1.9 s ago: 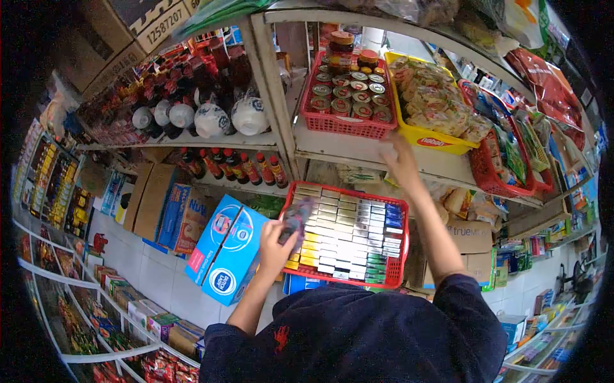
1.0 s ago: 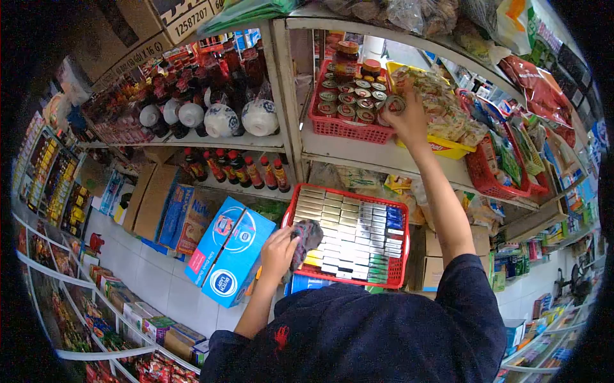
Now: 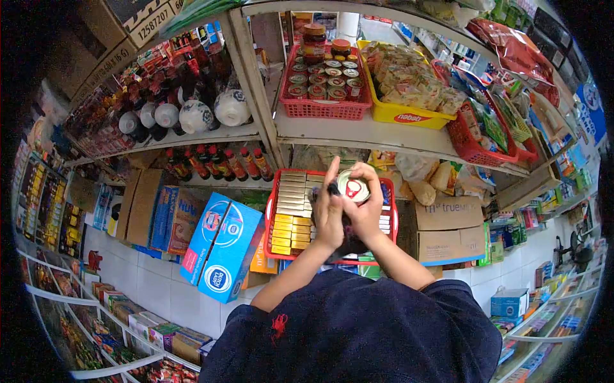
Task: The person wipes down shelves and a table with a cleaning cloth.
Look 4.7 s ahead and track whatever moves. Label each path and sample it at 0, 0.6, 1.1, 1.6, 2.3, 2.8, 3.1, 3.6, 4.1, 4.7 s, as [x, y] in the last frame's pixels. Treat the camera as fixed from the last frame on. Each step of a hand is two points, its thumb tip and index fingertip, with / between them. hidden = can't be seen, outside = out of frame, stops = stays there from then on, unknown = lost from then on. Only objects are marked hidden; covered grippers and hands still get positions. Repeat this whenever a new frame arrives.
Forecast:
dark patterned cleaning cloth: [343, 230] [345, 229] [348, 241] [347, 248] [363, 227] [345, 207] [313, 224] [285, 214] [278, 197] [280, 214]
small red pull-tab can: [353, 189] [350, 198] [345, 206] [363, 209] [399, 208] [393, 200] [349, 221] [316, 207] [281, 158] [271, 196]
left hand: [334, 196]/[331, 162] [329, 195]/[335, 171] [304, 202]/[342, 191] [339, 168]/[353, 184] [359, 164]/[365, 185] [395, 208]/[397, 196] [369, 220]/[358, 210] [333, 190]/[322, 191] [254, 194]/[261, 165] [251, 185]/[276, 162]
right hand: [339, 197]/[354, 175] [336, 210]/[350, 187] [330, 223]/[345, 207] [365, 214]/[365, 204] [377, 227]/[404, 189] [378, 215]/[393, 180] [359, 229]/[356, 211] [335, 214]/[334, 194] [285, 166]/[310, 140] [282, 203]/[286, 164]

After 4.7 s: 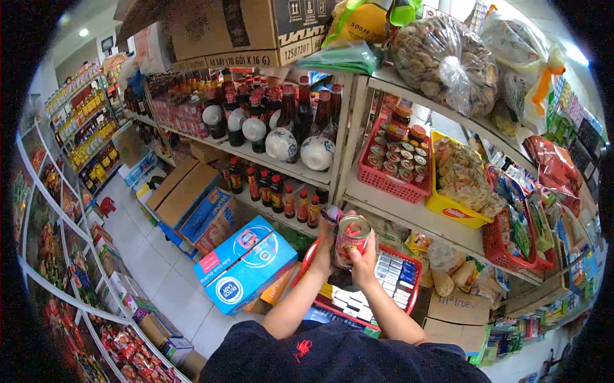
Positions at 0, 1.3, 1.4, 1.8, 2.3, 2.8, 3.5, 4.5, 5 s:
dark patterned cleaning cloth: [338, 257] [341, 273] [322, 275] [295, 299] [318, 303] [365, 290] outside hidden hidden
small red pull-tab can: [352, 238] [413, 229] [430, 196] [424, 177] [421, 185] hidden hidden hidden hidden
left hand: [326, 224]/[350, 214] [338, 253]/[339, 257] [318, 255]/[319, 261] [283, 283]/[287, 288] [306, 285]/[310, 280] [341, 267]/[343, 266] outside unknown
right hand: [350, 248]/[360, 219] [407, 245]/[408, 218] [420, 207]/[428, 187] [418, 181]/[429, 168] [366, 260]/[366, 240] [379, 310]/[385, 294] outside unknown

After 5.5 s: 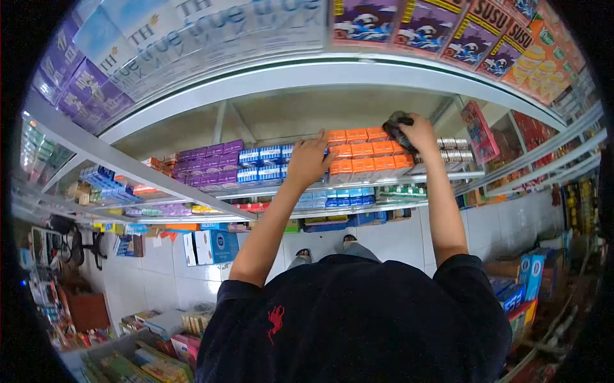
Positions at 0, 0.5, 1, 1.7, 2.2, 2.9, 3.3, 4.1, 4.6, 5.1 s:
dark patterned cleaning cloth: [399, 129] [379, 130] [386, 153] [349, 190] [382, 180] [428, 158] [453, 146] [444, 165] [441, 164] [451, 171]
left hand: [335, 154]/[326, 132] [335, 155]/[321, 131] [333, 152]/[326, 127] [339, 155]/[332, 133] [340, 156]/[333, 133] [417, 166]/[413, 132] [422, 170]/[415, 141] [418, 169]/[417, 139] stops
right hand: [398, 125]/[402, 118] [379, 131]/[386, 124] [389, 159]/[401, 141] [351, 203]/[356, 184] [380, 191]/[387, 173] [433, 167]/[442, 150] [450, 151]/[456, 148] [435, 168]/[455, 164] [434, 176]/[451, 164] [444, 173]/[456, 172]

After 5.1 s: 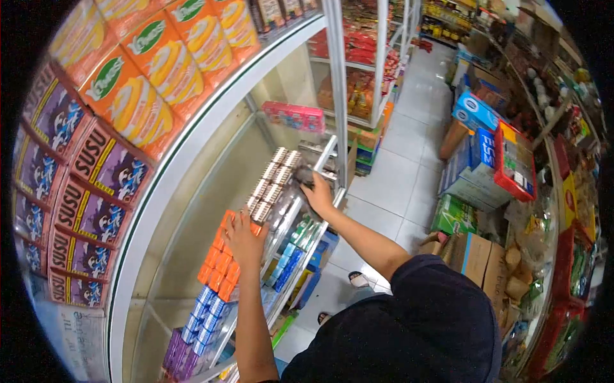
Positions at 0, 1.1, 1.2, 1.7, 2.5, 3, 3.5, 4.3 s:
dark patterned cleaning cloth: [303, 177] [298, 148] [283, 143] [290, 141] [252, 127] [256, 133] [211, 200] [271, 135]
left hand: [265, 225]/[242, 207] [266, 224]/[242, 207] [264, 222]/[242, 207] [288, 148]/[268, 130] [247, 129]/[242, 117] [250, 134]/[247, 122] [206, 200]/[200, 188] [270, 135]/[262, 125]
right hand: [300, 187]/[309, 171] [300, 148]/[290, 140] [288, 144]/[280, 135] [304, 141]/[305, 143] stops

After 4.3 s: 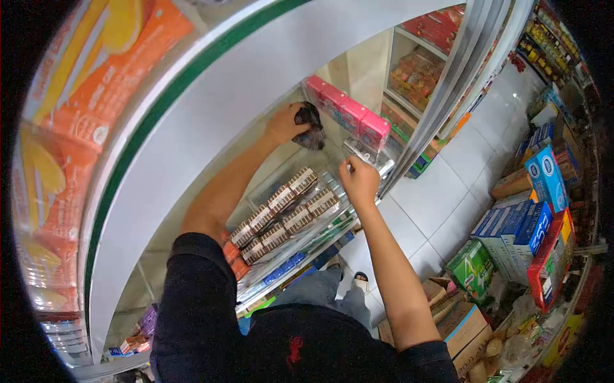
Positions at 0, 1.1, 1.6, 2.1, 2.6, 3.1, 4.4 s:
dark patterned cleaning cloth: [308, 125] [262, 149] [327, 151] [339, 168] [354, 203] [306, 252] hidden
left hand: [307, 125]/[300, 107] [255, 146]/[245, 133] [330, 122]/[335, 134] [299, 273]/[312, 242] [260, 319]/[231, 309] [252, 320]/[228, 309] [167, 353]/[159, 346]
right hand: [343, 161]/[349, 166] [351, 163]/[354, 167] [327, 158]/[327, 141] [341, 190]/[348, 176] [349, 215]/[359, 205] [301, 256]/[313, 244] unknown

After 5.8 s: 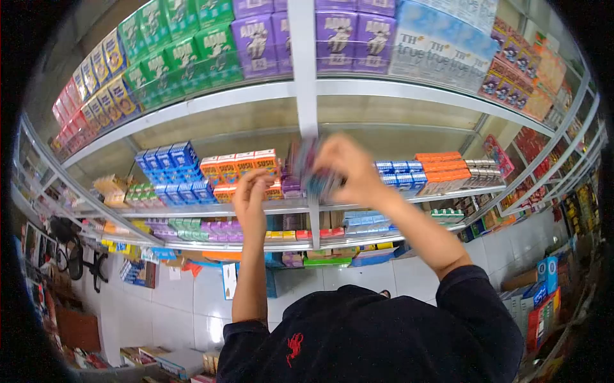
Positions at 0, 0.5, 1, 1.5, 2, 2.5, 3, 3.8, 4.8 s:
dark patterned cleaning cloth: [317, 169] [413, 61] [508, 92] [550, 119] [556, 126] [536, 112] [510, 92] [447, 81] [385, 67]
left hand: [261, 180]/[264, 170] [376, 127]/[379, 103] [483, 117]/[491, 95] [486, 108]/[488, 89] [486, 107]/[485, 87] [481, 105]/[487, 89] [498, 115]/[498, 85] [433, 95]/[452, 75] [383, 77]/[383, 54]
right hand: [330, 187]/[321, 168] [414, 80]/[419, 60] [502, 103]/[514, 92] [546, 120]/[555, 117] [554, 125]/[561, 124] [530, 114]/[540, 107] [502, 98]/[513, 86] [510, 96]/[507, 91] [491, 110]/[490, 107]

